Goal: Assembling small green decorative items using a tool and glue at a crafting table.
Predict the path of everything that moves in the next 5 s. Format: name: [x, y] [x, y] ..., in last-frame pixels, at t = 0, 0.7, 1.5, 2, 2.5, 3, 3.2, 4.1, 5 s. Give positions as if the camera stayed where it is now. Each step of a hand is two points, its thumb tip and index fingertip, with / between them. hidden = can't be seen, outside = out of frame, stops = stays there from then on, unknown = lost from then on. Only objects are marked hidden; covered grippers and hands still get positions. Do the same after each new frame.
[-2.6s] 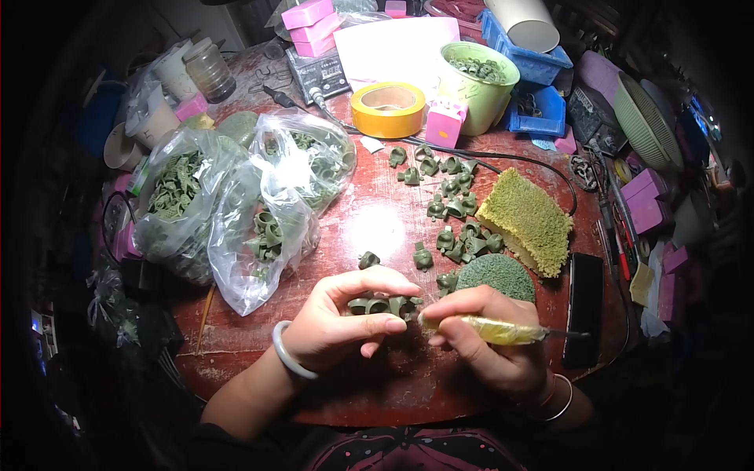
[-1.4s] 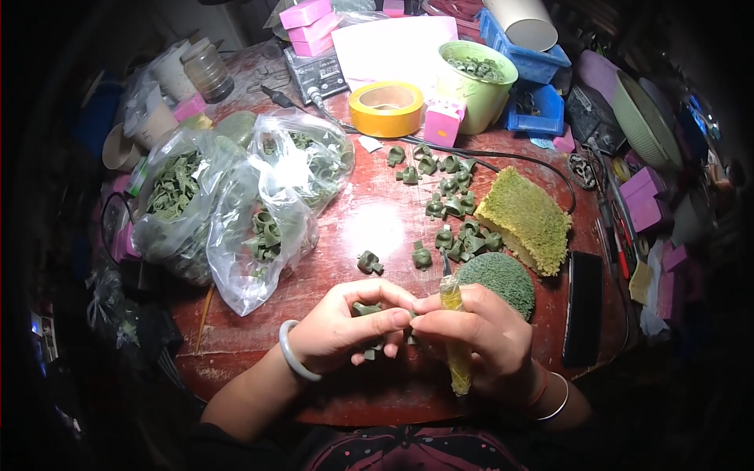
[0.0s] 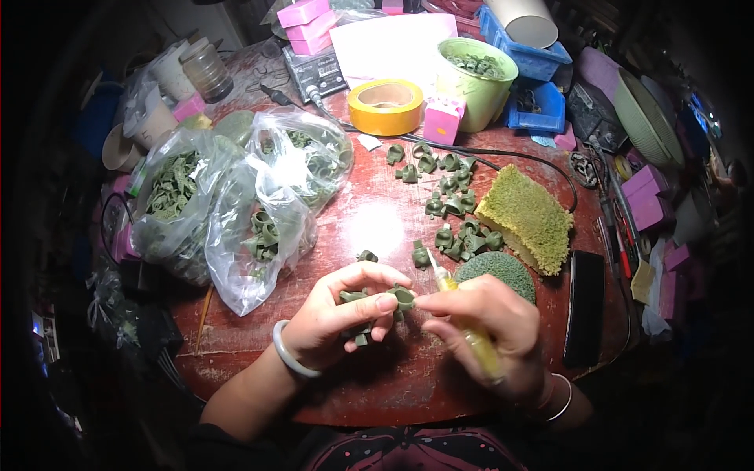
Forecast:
yellow-handled carving tool: [474, 332] [451, 342] [495, 357] [498, 351] [507, 330] [500, 339] [493, 333] [478, 343] [491, 351]
left hand: [388, 300]/[402, 280] [406, 337]/[420, 315] [399, 312]/[407, 289] [404, 332]/[418, 305] [396, 313]/[406, 288] [408, 338]/[424, 313] [400, 323]/[419, 301] [376, 309]/[406, 284] [394, 324]/[419, 307]
right hand: [445, 323]/[437, 300] [437, 338]/[423, 316] [439, 356]/[432, 308] [427, 356]/[427, 325] [452, 329]/[448, 300] [436, 344]/[436, 310] [438, 334]/[439, 302] [429, 332]/[430, 309] [420, 366]/[425, 325]

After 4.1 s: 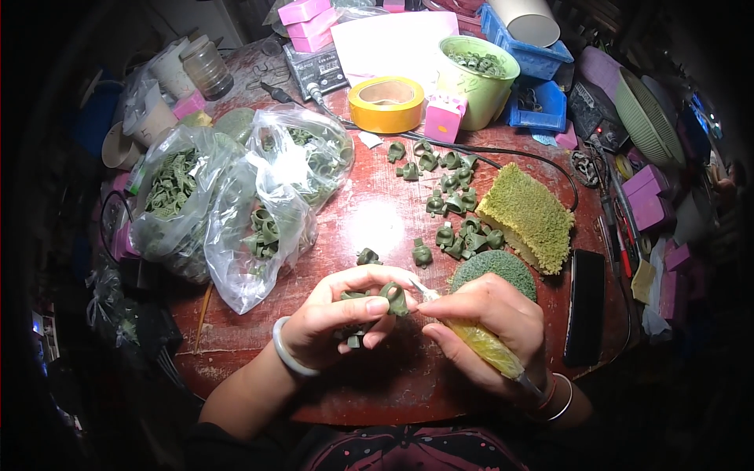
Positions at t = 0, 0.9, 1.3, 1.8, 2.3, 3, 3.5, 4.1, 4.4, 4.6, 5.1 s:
yellow-handled carving tool: [481, 341] [494, 349] [492, 348] [503, 333] [523, 312] [506, 308] [513, 291] [509, 306] [509, 327] [509, 324] [506, 333]
left hand: [378, 306]/[408, 281] [396, 322]/[421, 304] [395, 320]/[420, 303] [397, 324]/[422, 304] [398, 323]/[416, 298] [398, 323]/[420, 301] [400, 332]/[414, 300] [405, 329]/[411, 297] stops
right hand: [431, 330]/[432, 307] [422, 364]/[427, 323] [424, 353]/[429, 319] [437, 337]/[437, 313] [466, 321]/[460, 304] [448, 318]/[442, 305] [465, 296]/[454, 295] [452, 311]/[449, 297] [442, 330]/[443, 311] [443, 324]/[446, 304] [440, 329]/[443, 308]

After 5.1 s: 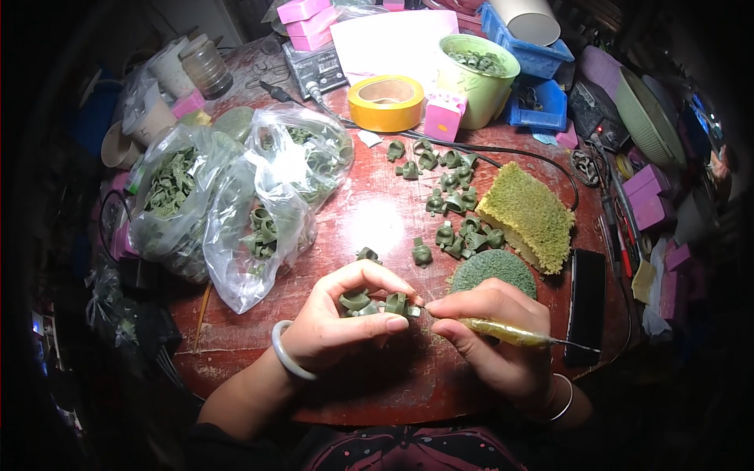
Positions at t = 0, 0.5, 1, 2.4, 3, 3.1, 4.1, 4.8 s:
yellow-handled carving tool: [504, 332] [505, 341] [497, 328] [482, 321] [503, 332] [509, 319] [498, 311] [449, 309]
handful of green rings: [368, 304] [376, 310] [373, 309] [373, 306] [374, 307] [373, 308] [370, 308] [355, 281]
left hand: [400, 324]/[406, 292] [406, 330]/[415, 300] [408, 328]/[410, 298] [404, 322]/[414, 290] [406, 322]/[414, 293] [408, 324]/[414, 295] [405, 327]/[408, 293] [387, 280]/[389, 254]
right hand: [439, 328]/[442, 307] [433, 338]/[437, 318] [439, 322]/[447, 298] [447, 307]/[448, 283] [442, 331]/[440, 305] [445, 322]/[443, 299] [444, 315]/[435, 299] [439, 290]/[425, 255]

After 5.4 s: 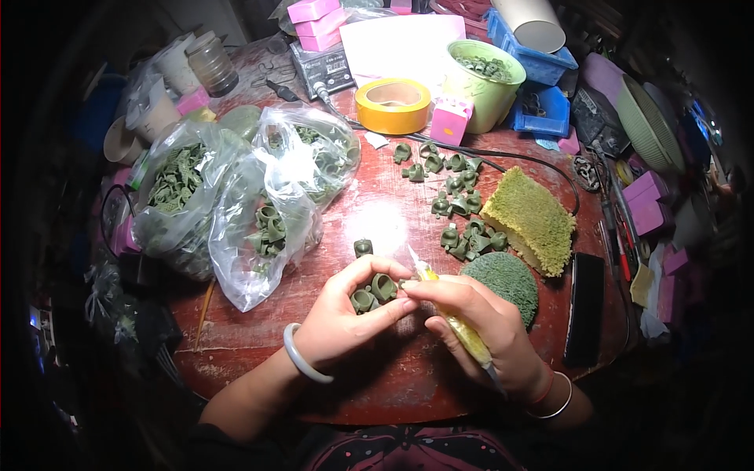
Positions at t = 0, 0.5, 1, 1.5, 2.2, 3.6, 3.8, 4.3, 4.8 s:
yellow-handled carving tool: [459, 327] [516, 309] [509, 324] [465, 339] [509, 310] [506, 305] [505, 314] [500, 340] [499, 350]
handful of green rings: [372, 294] [367, 292] [365, 296] [371, 304] [371, 306] [369, 332] [366, 331] [354, 336] [353, 336]
small green ring: [404, 286] [409, 288] [406, 290] [406, 303] [409, 304] [404, 291] [404, 292] [400, 299] [400, 301]
left hand: [408, 311]/[409, 278] [406, 311]/[411, 277] [401, 311]/[410, 279] [410, 323]/[417, 291] [408, 320]/[412, 286] [393, 299]/[413, 272] [384, 290]/[415, 268] [370, 292]/[415, 277] [373, 292]/[415, 277]
right hand: [431, 324]/[417, 288] [478, 304]/[465, 268] [447, 313]/[450, 292] [441, 323]/[427, 299] [453, 312]/[451, 296] [452, 313]/[449, 292] [449, 315]/[445, 295] [445, 323]/[441, 305] [444, 324]/[440, 308]

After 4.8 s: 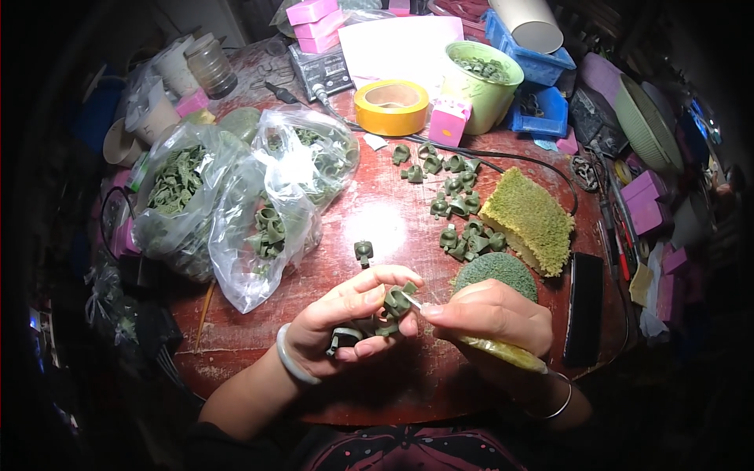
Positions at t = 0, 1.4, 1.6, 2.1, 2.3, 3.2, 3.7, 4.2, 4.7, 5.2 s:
yellow-handled carving tool: [497, 350] [494, 342] [507, 344] [475, 319] [476, 322] [477, 326] [473, 330] [479, 308] [489, 310] [488, 315]
handful of green rings: [352, 337] [359, 295] [364, 296] [376, 345] [372, 345] [264, 229] [269, 245] stops
small green ring: [399, 301] [396, 289] [402, 292] [415, 314] [414, 320] hidden hidden hidden hidden hidden
small green ring: [364, 251] [364, 251] [364, 251] [364, 251] [364, 251] [364, 251] [378, 269] [400, 283] [403, 292] [397, 294]
left hand: [372, 293]/[414, 278] [396, 312]/[392, 274] [399, 315]/[395, 279] [408, 298]/[426, 303] [404, 302]/[424, 309] [268, 207]/[267, 182] [369, 276]/[368, 267] [384, 286]/[393, 273] [388, 292]/[404, 269] [379, 280]/[405, 280]
right hand: [443, 325]/[438, 308] [438, 336]/[442, 299] [448, 324]/[449, 296] [437, 319]/[436, 304] [436, 316]/[435, 306] [438, 318]/[443, 310] [432, 326]/[431, 315] [454, 304]/[448, 281] [445, 316]/[446, 293] [448, 320]/[447, 299]

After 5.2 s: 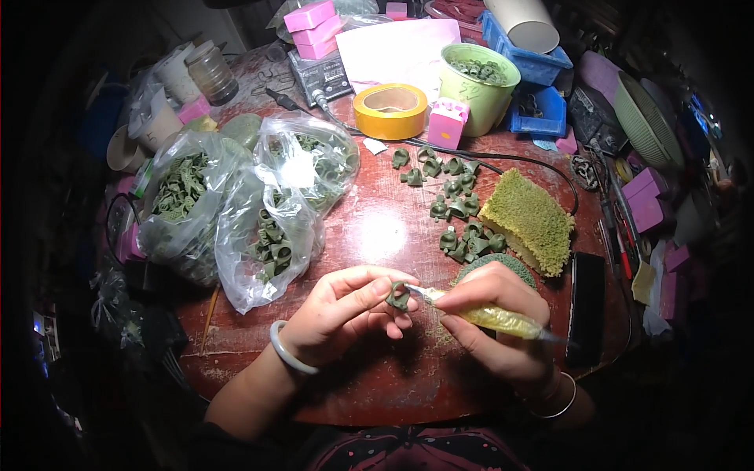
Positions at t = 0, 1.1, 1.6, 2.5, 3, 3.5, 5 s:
yellow-handled carving tool: [489, 317] [494, 329] [513, 316] [497, 341] [509, 447] hidden hidden
small green ring: [398, 297] [390, 296] [402, 297] [398, 298] [393, 278] [402, 229] hidden
pile of green rings: [448, 185] [448, 185] [448, 185] [448, 185] [448, 185] [448, 185] [458, 224]
left hand: [381, 283]/[408, 282] [373, 274]/[405, 291] [404, 312]/[408, 279] [408, 313]/[406, 282] [400, 292]/[398, 278] [413, 249]/[413, 220] [458, 241]/[465, 200]
right hand: [450, 322]/[447, 301] [448, 330]/[444, 310] [457, 321]/[462, 296] [444, 339]/[441, 310] outside outside outside

